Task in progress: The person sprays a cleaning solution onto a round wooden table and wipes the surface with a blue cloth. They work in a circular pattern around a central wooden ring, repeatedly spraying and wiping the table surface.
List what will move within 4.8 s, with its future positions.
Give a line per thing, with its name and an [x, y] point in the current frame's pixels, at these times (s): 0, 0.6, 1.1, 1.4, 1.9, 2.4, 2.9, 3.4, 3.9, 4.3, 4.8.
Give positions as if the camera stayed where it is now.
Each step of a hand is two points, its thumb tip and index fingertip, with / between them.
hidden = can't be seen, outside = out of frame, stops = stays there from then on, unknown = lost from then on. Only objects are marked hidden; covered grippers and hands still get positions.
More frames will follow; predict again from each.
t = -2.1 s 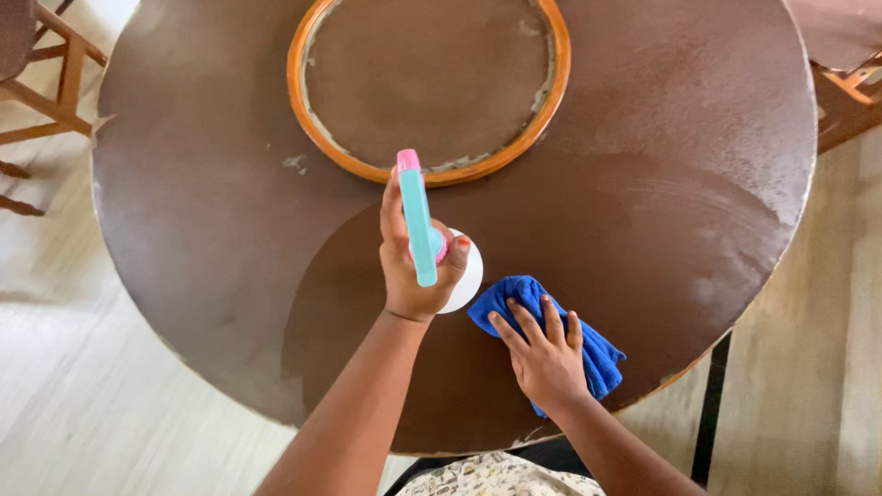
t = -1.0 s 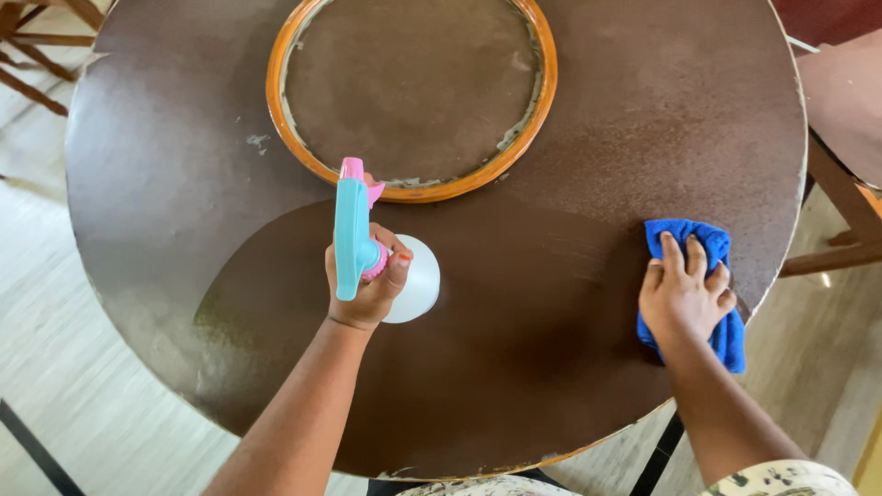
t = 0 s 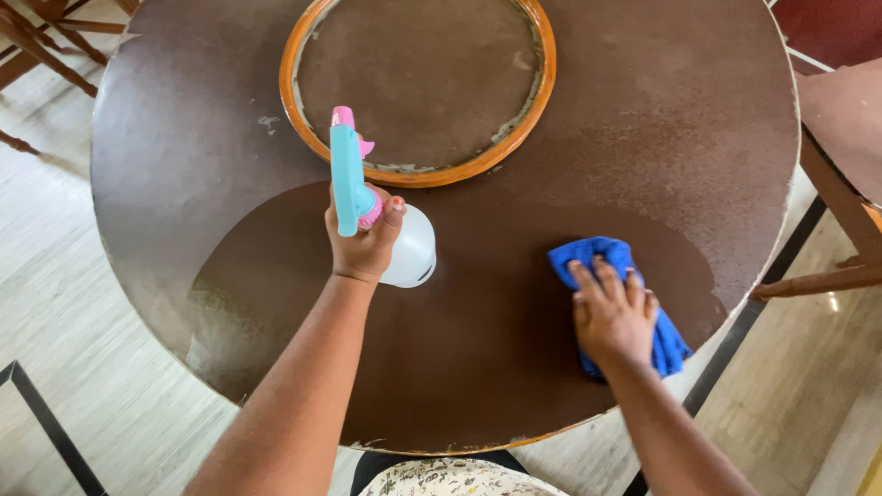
white spray bottle with teal and pink trigger: [376, 218] [382, 214] [387, 216] [388, 214] [381, 213] [259, 241] [195, 250] [130, 301] [173, 312] [168, 300] [187, 300]
blue cloth: [616, 306] [723, 286] [622, 328] [540, 371] [637, 311] [608, 344] [414, 356] [300, 413] [378, 441] [538, 434] [468, 410]
left hand: [400, 199]/[379, 189] [405, 200]/[382, 188] [412, 198]/[376, 163] [413, 195]/[372, 157] [398, 192]/[366, 149] [278, 226]/[280, 236] [213, 239]/[204, 236] [147, 281]/[120, 254] [192, 299]/[170, 252] [191, 296]/[176, 237] [209, 293]/[194, 245]
right hand: [580, 298]/[575, 264] [687, 268]/[692, 237] [580, 327]/[570, 290] [500, 393]/[475, 357] [599, 300]/[593, 268] [573, 324]/[576, 291] [380, 350]/[372, 315] [268, 439]/[240, 410] [349, 435]/[338, 400] [515, 407]/[519, 373] [438, 385]/[454, 350]

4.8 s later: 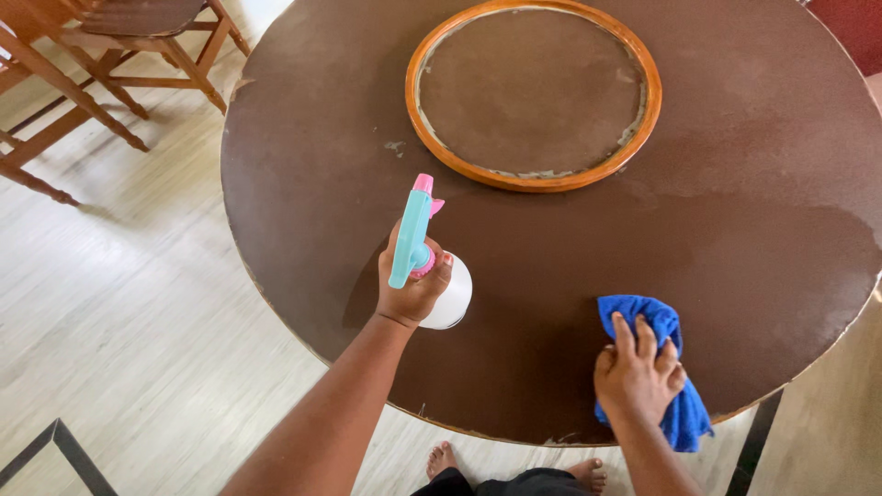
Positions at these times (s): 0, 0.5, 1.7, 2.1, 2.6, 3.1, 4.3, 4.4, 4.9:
white spray bottle with teal and pink trigger: [426, 266] [426, 258] [429, 247] [424, 251] [427, 248] [429, 251] [427, 247] [426, 246] [436, 236]
blue cloth: [649, 368] [554, 355] [659, 329] [607, 334] [681, 309] [628, 339] [623, 336] [642, 323] [578, 299]
left hand: [452, 256]/[428, 216] [450, 248]/[415, 199] [457, 239]/[423, 190] [452, 240]/[419, 193] [455, 238]/[419, 189] [457, 240]/[419, 188] [452, 239]/[417, 192] [453, 236]/[416, 190] [459, 226]/[422, 178]
right hand: [609, 350]/[619, 315] [516, 351]/[506, 319] [621, 313]/[625, 282] [572, 326]/[570, 294] [649, 293]/[646, 265] [589, 330]/[589, 297] [588, 327]/[585, 297] [608, 308]/[609, 279] [536, 292]/[537, 262]

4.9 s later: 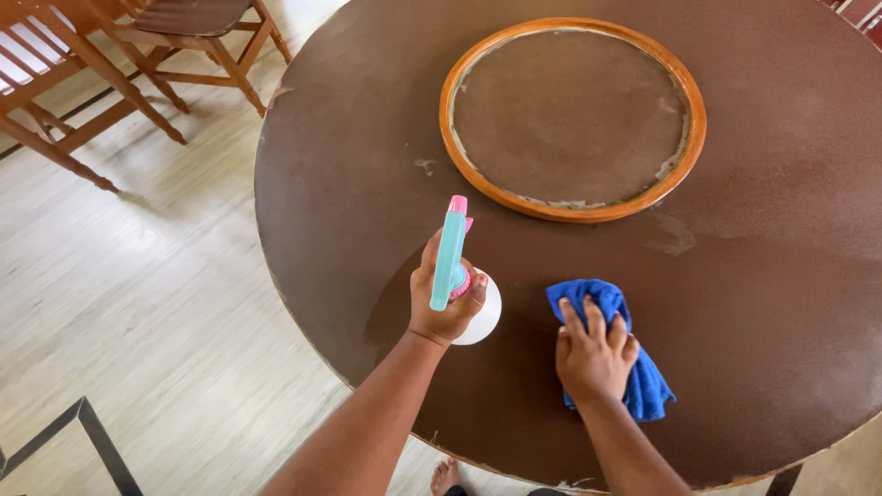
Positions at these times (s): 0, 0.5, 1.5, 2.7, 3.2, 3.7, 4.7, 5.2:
white spray bottle with teal and pink trigger: [462, 284] [472, 260] [592, 226] [607, 215] [607, 213] [614, 200] [596, 197] [608, 208]
blue cloth: [606, 346] [574, 342] [771, 246] [763, 217] [689, 254] [716, 200] outside [798, 306]
left hand: [487, 277]/[451, 221] [500, 251]/[464, 201] [619, 212]/[575, 178] [631, 199]/[589, 172] [628, 197]/[587, 164] [639, 190]/[599, 152] [622, 184]/[586, 151] [632, 196]/[601, 160]
right hand: [562, 334]/[565, 302] [537, 341]/[523, 308] [736, 232]/[729, 206] [725, 198]/[728, 172] [649, 255]/[638, 229] [683, 198]/[669, 177] outside [753, 312]/[735, 278]

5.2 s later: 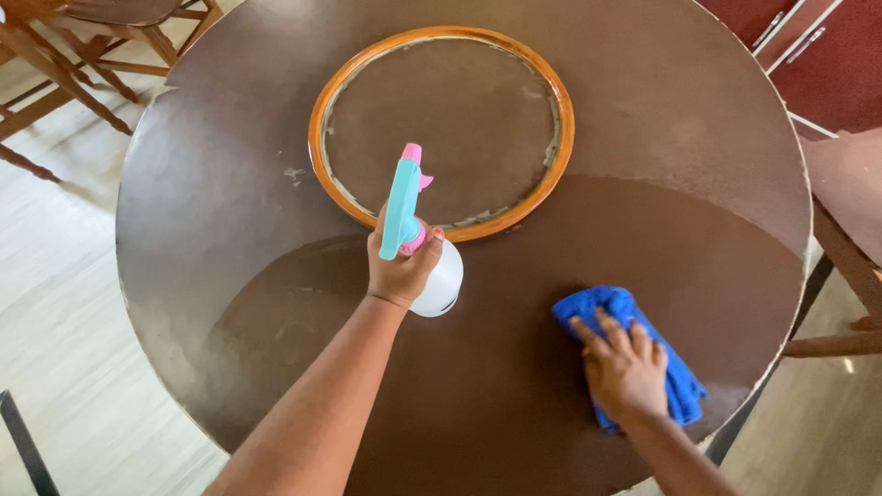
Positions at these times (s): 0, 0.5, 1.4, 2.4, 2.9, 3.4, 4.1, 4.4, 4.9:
white spray bottle with teal and pink trigger: [416, 242] [439, 305] [484, 389] [504, 350] [542, 284] [557, 244] [554, 245] [547, 263] [559, 270]
blue cloth: [627, 355] [540, 466] [709, 459] [717, 455] [756, 335] [646, 335] [760, 287] [763, 265] [668, 215]
left hand: [440, 232]/[415, 191] [466, 296]/[438, 255] [511, 376]/[484, 335] [534, 337]/[510, 317] [579, 277]/[550, 258] [585, 239]/[550, 206] [586, 241]/[530, 179] [574, 255]/[510, 209] [591, 264]/[516, 220]
right hand: [589, 356]/[577, 320] outside/[478, 469] [681, 462]/[648, 434] [682, 456]/[659, 429] [717, 318]/[709, 287] [611, 331]/[595, 297] [729, 278]/[721, 249] [733, 249]/[733, 220] [632, 200]/[638, 170]

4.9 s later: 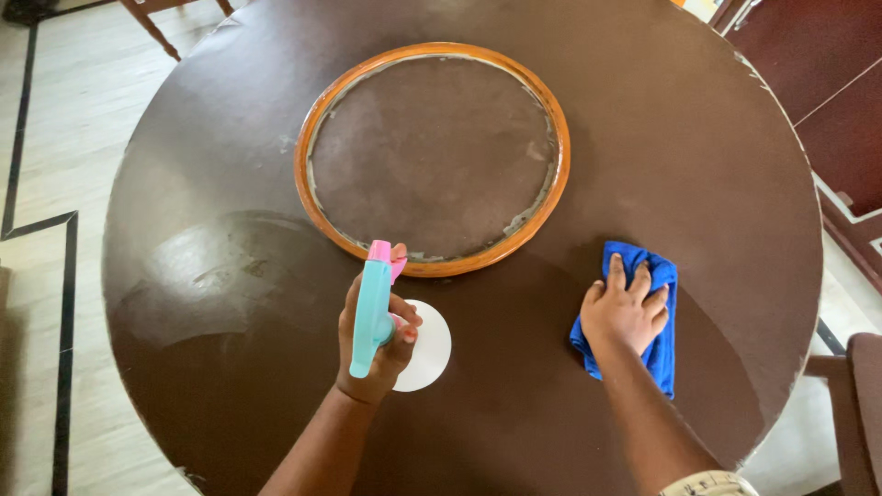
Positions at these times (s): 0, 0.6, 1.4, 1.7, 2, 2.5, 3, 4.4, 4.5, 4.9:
white spray bottle with teal and pink trigger: [393, 327] [391, 312] [390, 307] [394, 308] [402, 311] [392, 322] [150, 334] [27, 346] [42, 345] [110, 362]
blue cloth: [630, 316] [545, 315] [614, 275] [695, 325] [746, 387] [686, 420] [502, 343] [420, 398] [489, 389] [493, 426]
left hand: [417, 334]/[387, 258] [412, 315]/[386, 241] [412, 315]/[390, 236] [419, 311]/[386, 236] [426, 316]/[400, 238] [419, 323]/[405, 268] [160, 308]/[139, 260] [17, 318]/[2, 260] [32, 316]/[25, 259] [109, 336]/[95, 274]
right hand: [598, 285]/[619, 256] [503, 298]/[504, 267] [595, 254]/[597, 228] [680, 300]/[687, 273] [735, 363]/[748, 338] [667, 384]/[682, 356] [474, 321]/[477, 289] [395, 403]/[375, 364] [457, 381]/[452, 346] [461, 417]/[450, 379]

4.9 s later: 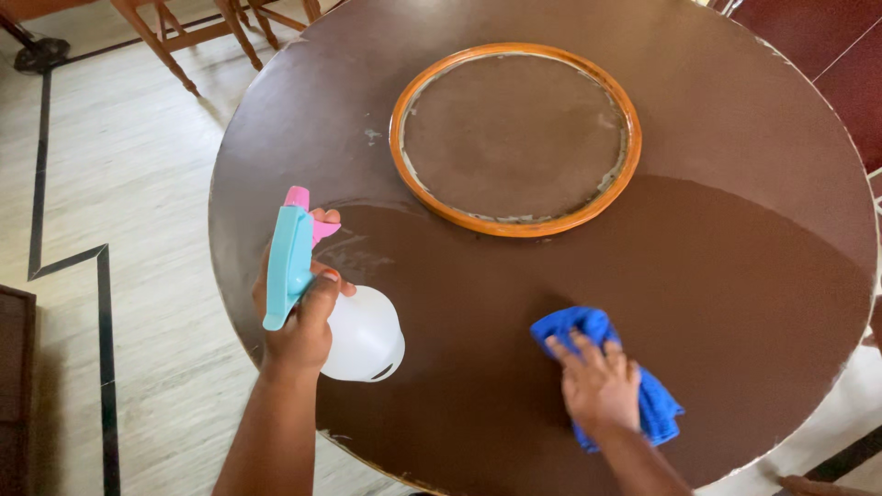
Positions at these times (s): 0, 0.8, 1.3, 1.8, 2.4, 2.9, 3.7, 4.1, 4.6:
white spray bottle with teal and pink trigger: [327, 300] [383, 390] [264, 484] [171, 353] [121, 252] [174, 232] [418, 269] [469, 267] [502, 243]
blue cloth: [604, 376] [789, 393] [795, 369] [575, 318] [373, 265] [366, 317] [677, 337] [693, 342] [609, 329]
left hand: [326, 276]/[312, 221] [377, 365]/[386, 329] [254, 449]/[264, 424] [172, 329]/[177, 281] [123, 242]/[118, 199] [181, 210]/[165, 167] [436, 249]/[417, 206] [488, 249]/[455, 202] [524, 228]/[511, 228]
right hand: [569, 372]/[553, 339] [755, 379]/[743, 345] [764, 347]/[763, 314] [543, 299]/[554, 269] [338, 270]/[333, 240] [341, 331]/[317, 305] [645, 323]/[642, 293] [657, 328]/[653, 297] [579, 331]/[561, 302]

